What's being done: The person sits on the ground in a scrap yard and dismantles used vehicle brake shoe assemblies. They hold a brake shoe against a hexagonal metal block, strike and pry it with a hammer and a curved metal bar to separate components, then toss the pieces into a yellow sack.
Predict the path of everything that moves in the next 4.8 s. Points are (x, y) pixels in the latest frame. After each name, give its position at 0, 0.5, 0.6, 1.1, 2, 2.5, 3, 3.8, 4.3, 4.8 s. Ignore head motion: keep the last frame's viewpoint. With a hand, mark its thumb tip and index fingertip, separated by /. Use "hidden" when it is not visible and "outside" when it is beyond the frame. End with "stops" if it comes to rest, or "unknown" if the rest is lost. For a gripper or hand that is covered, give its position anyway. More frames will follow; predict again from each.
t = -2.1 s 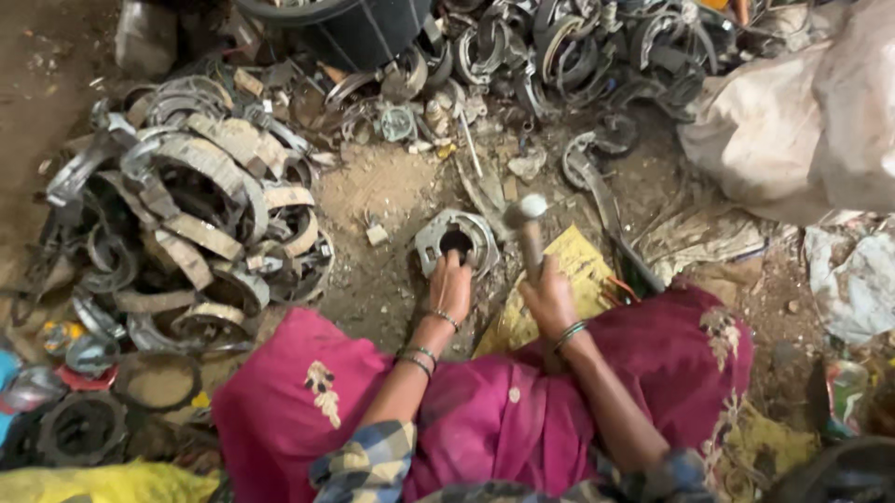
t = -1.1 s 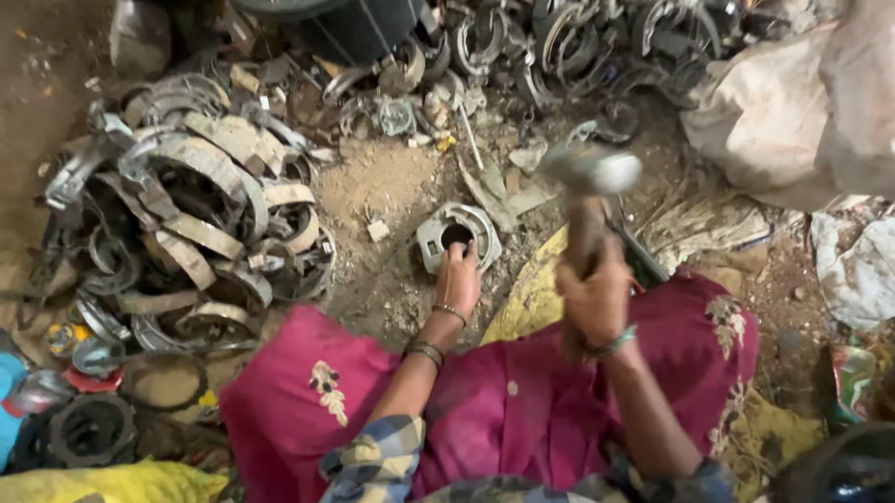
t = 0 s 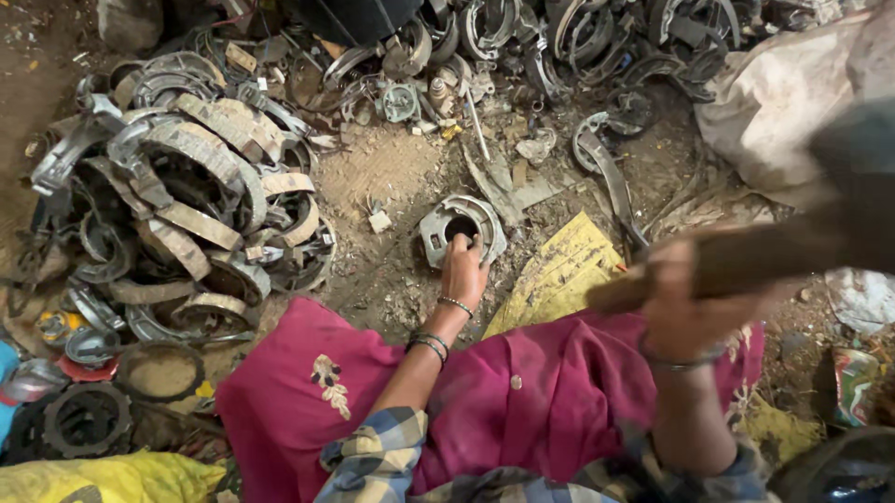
wooden-handled hammer: (776, 249) (630, 232) (756, 226) (538, 245) (570, 245) (547, 257) (565, 273) (562, 288) stops
left hand: (487, 260)/(479, 235) (485, 256)/(479, 230) (488, 255)/(478, 230) (478, 241)/(479, 225) (488, 249)/(482, 229) (484, 255)/(483, 234) (483, 257)/(478, 230) (461, 225)/(453, 218) (487, 279)/(465, 233) (481, 271)/(469, 247)
right hand: (654, 249)/(675, 237) (597, 258)/(617, 246) (673, 239)/(714, 222) (528, 275)/(548, 256) (561, 278)/(580, 261) (554, 279)/(570, 260) (553, 280)/(553, 279) (550, 278)/(545, 280) stops

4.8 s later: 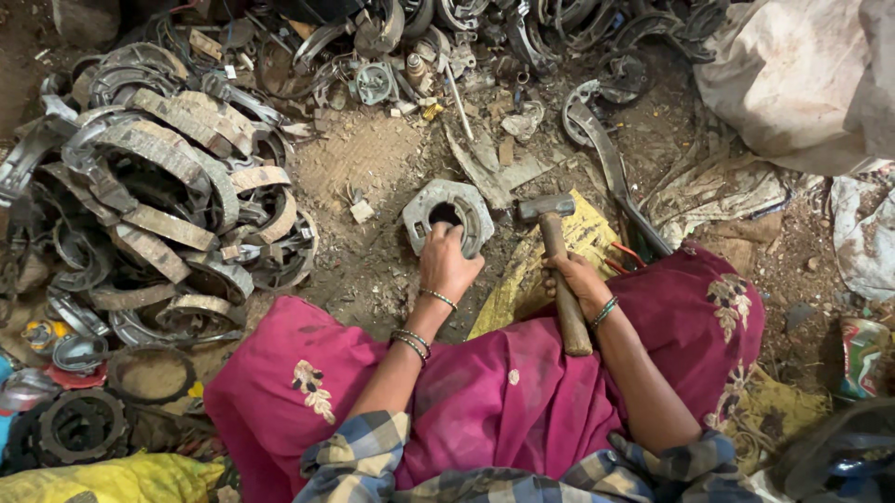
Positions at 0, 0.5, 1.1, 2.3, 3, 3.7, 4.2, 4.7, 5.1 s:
wooden-handled hammer: (561, 265) (561, 265) (607, 223) (529, 223) (524, 230) (531, 228) (803, 182) (558, 228) (812, 201)
left hand: (477, 254)/(463, 229) (470, 252)/(464, 227) (476, 234)/(464, 239) (466, 236)/(469, 230) (470, 240)/(468, 239) (465, 245)/(472, 235) (470, 242)/(470, 216) (469, 238)/(469, 215) (475, 247)/(470, 218)
right hand: (547, 255)/(543, 260) (546, 254)/(543, 258) (571, 256)/(604, 224) (521, 255)/(540, 233) (520, 246)/(539, 227) (531, 242)/(546, 225) (685, 194)/(738, 173) (544, 253)/(562, 239) (707, 203)/(751, 176)

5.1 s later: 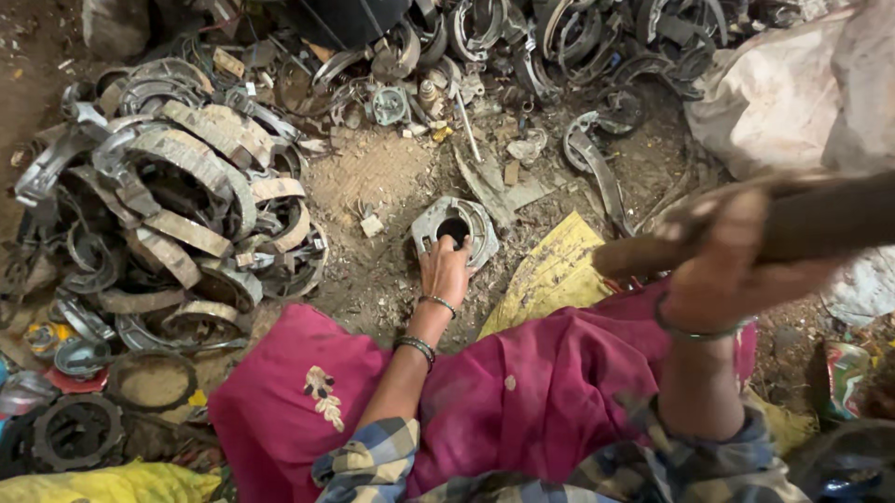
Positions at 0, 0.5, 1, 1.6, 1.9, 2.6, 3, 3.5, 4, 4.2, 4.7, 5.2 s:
wooden-handled hammer: (797, 226) (567, 246) (568, 245) (801, 242) (526, 261) (692, 238) (599, 248) (539, 255) (769, 210) (615, 240) (695, 226) (542, 254)
left hand: (474, 266)/(469, 238) (460, 260)/(467, 234) (469, 264)/(467, 237) (469, 258)/(470, 235) (471, 259)/(470, 237) (473, 262)/(471, 239) (468, 244)/(469, 234) (468, 253)/(472, 240) (473, 239)/(473, 238) (476, 239)/(472, 238) (474, 239)/(470, 235) (464, 243)/(467, 232)
right hand: (701, 226)/(741, 202) (552, 268)/(568, 255) (551, 264)/(571, 248) (708, 239)/(733, 223) (535, 283)/(545, 269) (615, 267)/(629, 255) (580, 273)/(599, 258) (548, 268)/(559, 249) (676, 234)/(726, 210) (582, 264)/(598, 243) (634, 244)/(666, 225) (534, 290)/(549, 267)

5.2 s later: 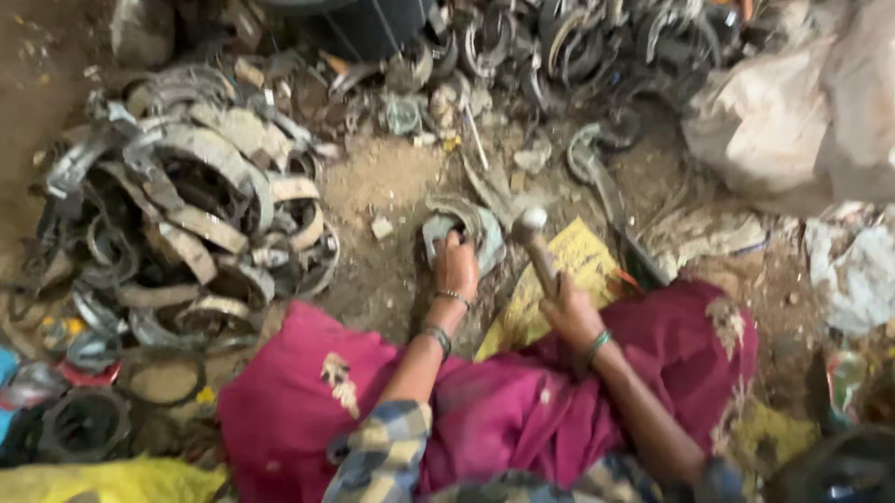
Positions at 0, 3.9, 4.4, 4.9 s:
hexagonal metal block with center hole: (461, 238) (462, 215) stops

